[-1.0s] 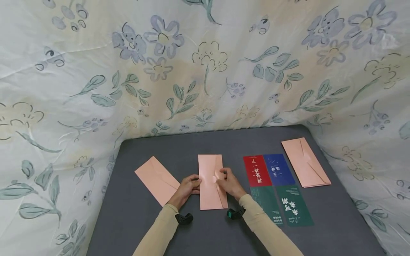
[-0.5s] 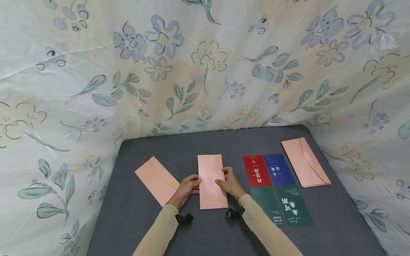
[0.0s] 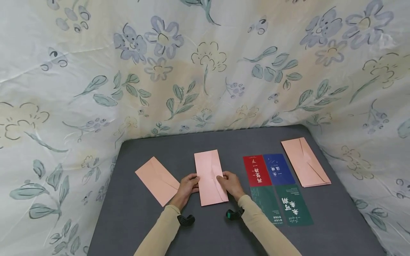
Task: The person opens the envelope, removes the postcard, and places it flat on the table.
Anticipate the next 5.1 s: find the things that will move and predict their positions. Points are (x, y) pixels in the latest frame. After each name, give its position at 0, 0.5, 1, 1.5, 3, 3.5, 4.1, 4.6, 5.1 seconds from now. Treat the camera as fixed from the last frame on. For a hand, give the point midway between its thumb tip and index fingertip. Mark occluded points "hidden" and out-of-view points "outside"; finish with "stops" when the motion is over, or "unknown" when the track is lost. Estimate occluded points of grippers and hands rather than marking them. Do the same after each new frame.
pink envelope: (210, 178) (210, 178) (215, 172) (224, 165) (286, 160) (302, 161) (309, 165) (309, 162) (305, 161)
pink envelope: (158, 181) (158, 181) (158, 181) (158, 181) (159, 181) (158, 181) (165, 182) (172, 187) (185, 193)
left hand: (201, 177) (203, 179) (206, 173) (208, 171) (155, 175) (157, 177) (167, 181) (176, 187) (189, 194)
right hand: (219, 179) (221, 177) (226, 171) (238, 163) (304, 159) (322, 161) (329, 166) (329, 161) (325, 160)

